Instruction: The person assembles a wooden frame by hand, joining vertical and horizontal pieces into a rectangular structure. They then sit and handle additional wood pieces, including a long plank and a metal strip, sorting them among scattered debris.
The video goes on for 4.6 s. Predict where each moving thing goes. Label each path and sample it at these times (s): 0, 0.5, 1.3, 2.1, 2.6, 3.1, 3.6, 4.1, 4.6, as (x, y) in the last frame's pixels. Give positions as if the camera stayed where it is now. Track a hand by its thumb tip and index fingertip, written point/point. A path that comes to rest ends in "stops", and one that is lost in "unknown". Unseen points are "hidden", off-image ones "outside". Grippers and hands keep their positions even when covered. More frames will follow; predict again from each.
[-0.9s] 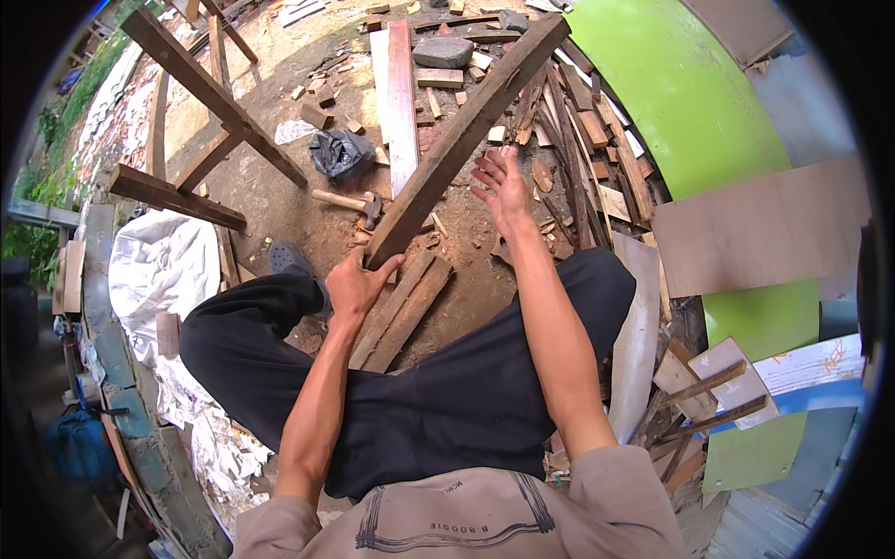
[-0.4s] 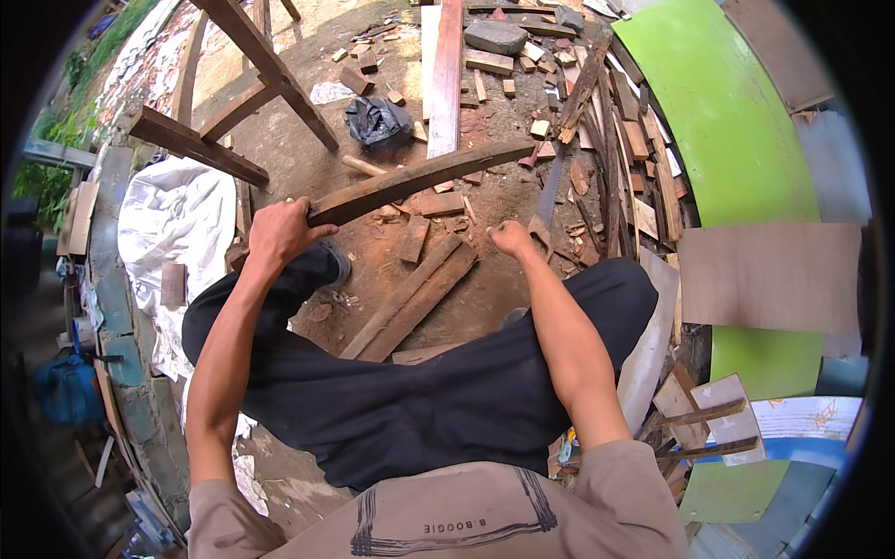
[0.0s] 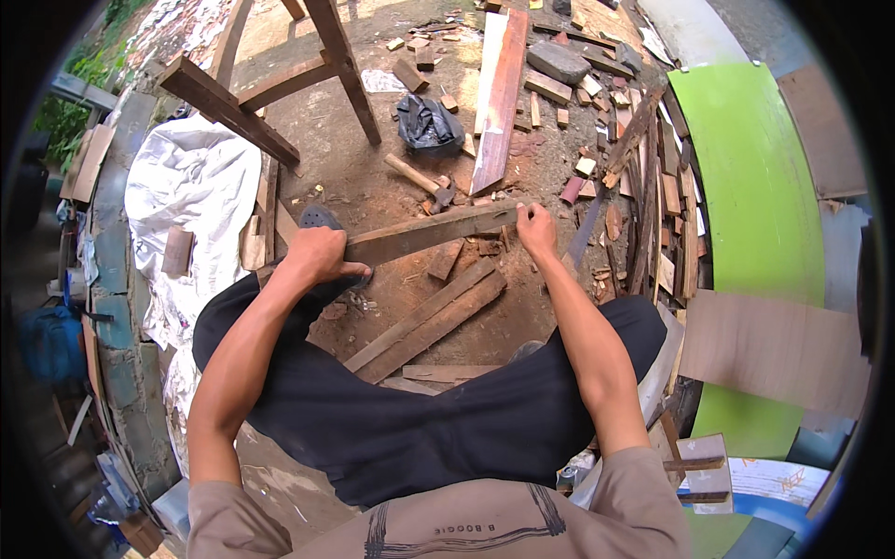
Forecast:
long dark wooden beam: (406, 238) (398, 269) (385, 266) (415, 220) (413, 213) (419, 219) (413, 224) (416, 225) (410, 220)
claw hammer with wooden handle: (421, 180) (421, 181) (427, 178) (548, 289) (490, 326) (509, 327) (502, 339) stops
left hand: (369, 273)/(332, 252) (373, 315)/(355, 276) (363, 289)/(360, 273) (399, 237)/(397, 216) (379, 222)/(387, 203) (376, 238)/(390, 205) (384, 246)/(391, 205) (395, 249)/(399, 212) (388, 240)/(394, 213)
right hand: (520, 206)/(526, 215) (450, 203)/(451, 186) (453, 197)/(453, 190) (554, 236)/(553, 251) (517, 285)/(510, 294) (528, 296)/(528, 300) (512, 303)/(504, 321) (523, 317)/(521, 333) (521, 328)/(517, 342)

